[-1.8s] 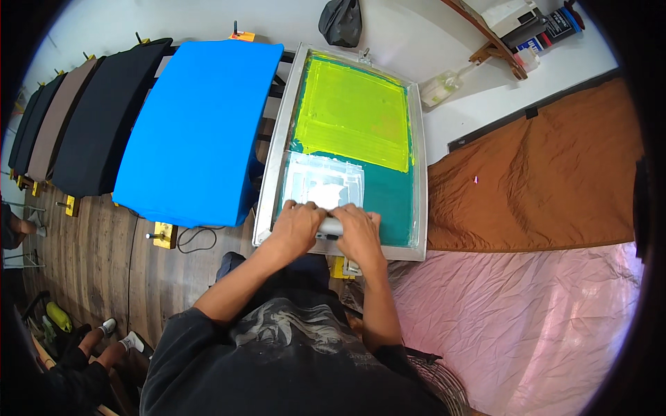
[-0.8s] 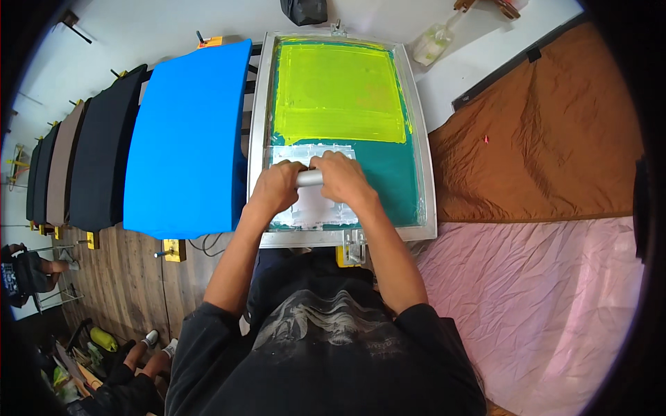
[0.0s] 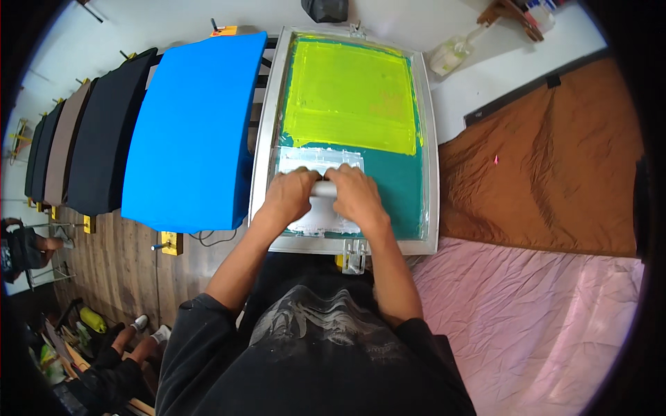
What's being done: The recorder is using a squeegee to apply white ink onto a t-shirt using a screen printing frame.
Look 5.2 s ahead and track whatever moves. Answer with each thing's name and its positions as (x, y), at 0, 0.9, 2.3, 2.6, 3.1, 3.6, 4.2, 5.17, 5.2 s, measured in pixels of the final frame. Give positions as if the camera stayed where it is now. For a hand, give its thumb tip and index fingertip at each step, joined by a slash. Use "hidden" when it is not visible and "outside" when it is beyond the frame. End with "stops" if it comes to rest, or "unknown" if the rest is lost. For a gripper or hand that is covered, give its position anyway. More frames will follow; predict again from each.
silver-handled squeegee: (323, 188) (323, 213) (322, 195) (318, 230) (316, 202) (316, 184) (317, 215) (317, 215) (317, 209)
left hand: (301, 192)/(314, 182) (300, 216)/(313, 202) (301, 201)/(313, 188) (297, 237)/(310, 223) (297, 205)/(314, 192) (297, 192)/(308, 183) (297, 226)/(307, 214) (296, 222)/(309, 214) (297, 216)/(309, 210)
right hand: (342, 193)/(331, 179) (341, 215)/(328, 199) (341, 200)/(332, 185) (337, 236)/(326, 220) (334, 208)/(326, 193) (335, 194)/(325, 180) (337, 224)/(329, 213) (337, 223)/(328, 211) (337, 217)/(329, 206)

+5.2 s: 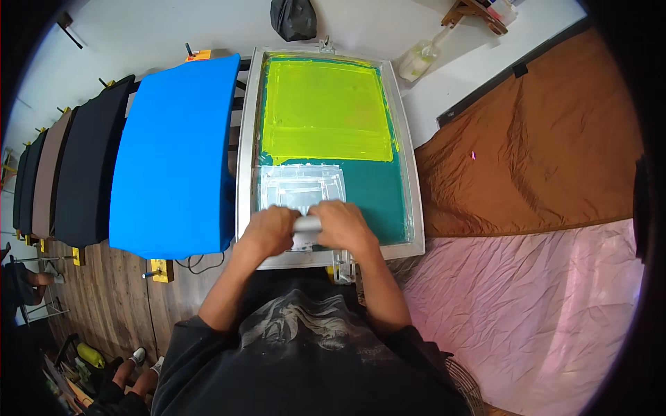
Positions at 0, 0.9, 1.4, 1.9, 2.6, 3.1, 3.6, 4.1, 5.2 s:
silver-handled squeegee: (305, 224) (306, 210) (305, 201) (310, 235) (304, 195) (306, 215) (310, 233) stops
left hand: (285, 233)/(297, 225) (283, 216)/(297, 204) (284, 208)/(297, 195) (287, 246)/(297, 233) (284, 204)/(296, 192) (284, 224)/(295, 214) (284, 240)/(298, 225) stops
right hand: (326, 230)/(316, 220) (327, 213)/(313, 199) (324, 206)/(314, 195) (328, 243)/(319, 231) (322, 202)/(311, 190) (325, 222)/(311, 208) (339, 260)/(355, 237) (348, 272)/(346, 272) (346, 279)/(350, 284)

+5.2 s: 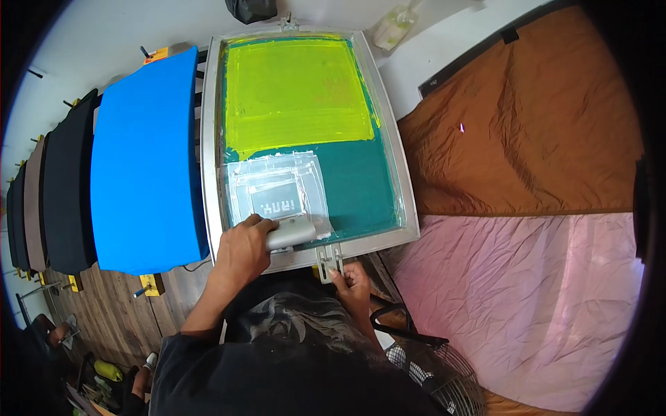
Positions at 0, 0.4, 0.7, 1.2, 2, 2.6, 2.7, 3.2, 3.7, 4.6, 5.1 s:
silver-handled squeegee: (284, 233) (286, 234) (290, 233) (292, 235) (280, 190) (277, 168) (280, 179) (283, 188) (283, 200) (291, 176) (296, 197)
left hand: (260, 245)/(272, 226) (260, 245)/(273, 224) (261, 246)/(274, 225) (267, 245)/(277, 226) (261, 205)/(271, 196) (254, 183)/(263, 173) (257, 191)/(268, 180) (261, 202)/(271, 189) (265, 205)/(275, 193) (273, 188)/(278, 179) (276, 207)/(285, 193)
right hand: (333, 270)/(338, 274) (333, 269)/(339, 273) (335, 269)/(341, 272) (342, 266)/(351, 253) (299, 199)/(290, 191) (295, 178)/(287, 170) (297, 186)/(288, 175) (301, 195)/(289, 181) (303, 199)/(289, 188) (313, 180)/(299, 169) (317, 205)/(308, 192)

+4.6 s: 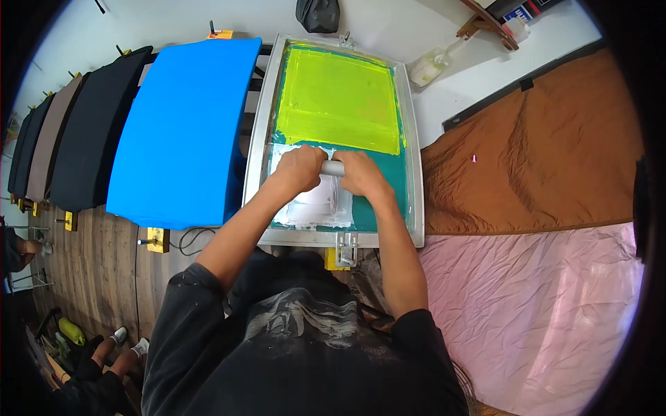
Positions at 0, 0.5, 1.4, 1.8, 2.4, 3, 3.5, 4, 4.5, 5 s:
silver-handled squeegee: (328, 167) (329, 187) (316, 215) (310, 202) (310, 193) (306, 194) (312, 223) (314, 186) (307, 196) (296, 206)
left hand: (310, 174)/(316, 167) (310, 191)/(319, 181) (301, 221)/(315, 201) (292, 209)/(308, 191) (291, 195)/(307, 181) (286, 197)/(302, 181) (294, 226)/(309, 208) (294, 187)/(310, 176) (288, 199)/(304, 188) (275, 209)/(291, 196)
right hand: (346, 176)/(336, 164) (345, 198)/(339, 186) (336, 226)/(325, 206) (326, 211)/(319, 195) (327, 198)/(319, 184) (324, 199)/(314, 182) (330, 231)/(320, 210) (333, 188)/(325, 176) (326, 201)/(319, 188) (314, 209)/(307, 196)

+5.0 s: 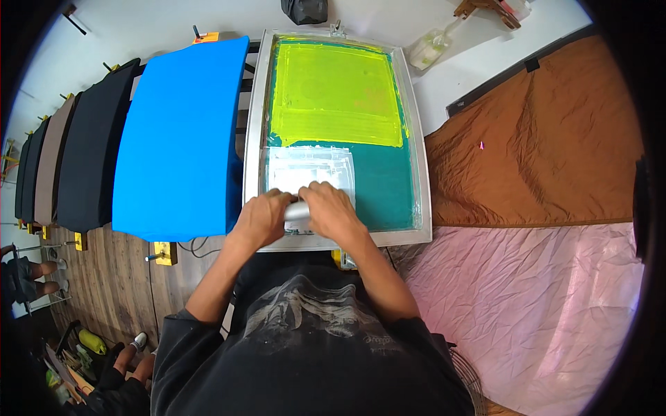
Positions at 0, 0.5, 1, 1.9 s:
silver-handled squeegee: (298, 210) (320, 173) (316, 224) (315, 201)
left hand: (276, 215)/(291, 200) (300, 180)/(312, 171) (295, 232)/(308, 215) (292, 207)/(309, 190)
right hand: (316, 211)/(307, 199) (341, 180)/(330, 168) (337, 228)/(323, 212) (337, 204)/(324, 189)

